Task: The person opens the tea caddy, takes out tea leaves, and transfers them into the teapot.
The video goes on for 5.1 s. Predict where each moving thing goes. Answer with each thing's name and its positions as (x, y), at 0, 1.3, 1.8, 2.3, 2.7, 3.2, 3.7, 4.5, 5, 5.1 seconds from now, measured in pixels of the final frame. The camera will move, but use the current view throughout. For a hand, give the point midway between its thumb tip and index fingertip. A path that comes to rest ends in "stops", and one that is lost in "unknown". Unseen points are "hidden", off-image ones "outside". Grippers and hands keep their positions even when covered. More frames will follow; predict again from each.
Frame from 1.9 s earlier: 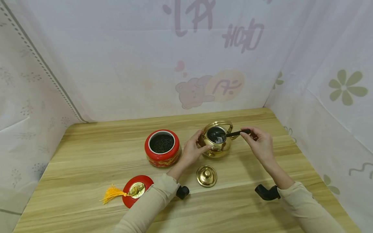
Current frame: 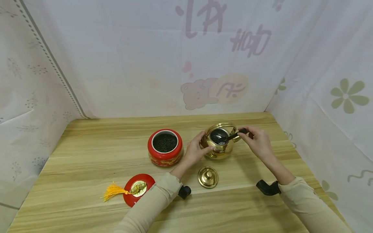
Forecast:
black-handled tea spoon: (234, 135) (240, 135) (239, 135) (241, 135) (242, 136) (243, 137) (243, 136) (245, 134) stops
right hand: (235, 132) (241, 132) (242, 133) (243, 135) (245, 136) (246, 136) (247, 136) (249, 136) (247, 129) (248, 127)

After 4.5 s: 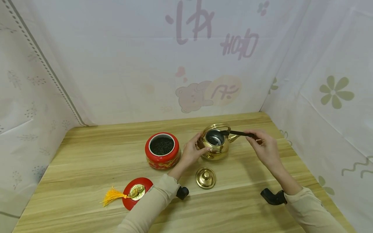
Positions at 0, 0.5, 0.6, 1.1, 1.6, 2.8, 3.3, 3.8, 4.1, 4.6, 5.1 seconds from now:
black-handled tea spoon: (238, 133) (238, 132) (238, 131) (239, 131) (241, 132) (255, 154) (248, 155) stops
right hand: (243, 135) (240, 128) (241, 126) (244, 125) (245, 128) (257, 157) (252, 166) (249, 166) (234, 161) (203, 177) (202, 178)

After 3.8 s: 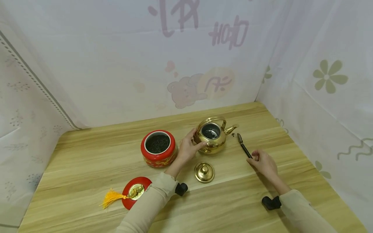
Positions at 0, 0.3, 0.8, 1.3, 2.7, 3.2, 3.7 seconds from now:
gold teapot lid: (204, 172) (204, 172) (204, 172) (205, 172) (211, 131) stops
right hand: (247, 158) (232, 154) (202, 172) (201, 173) (208, 129) stops

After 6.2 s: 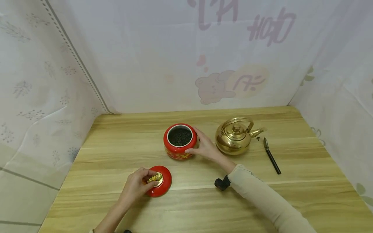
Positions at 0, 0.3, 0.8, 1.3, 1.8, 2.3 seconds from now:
red caddy lid with yellow tassel: (157, 181) (157, 180) (157, 159) (173, 136) (180, 134) (180, 134)
left hand: (152, 182) (151, 181) (151, 158) (167, 133) (175, 131) (177, 132)

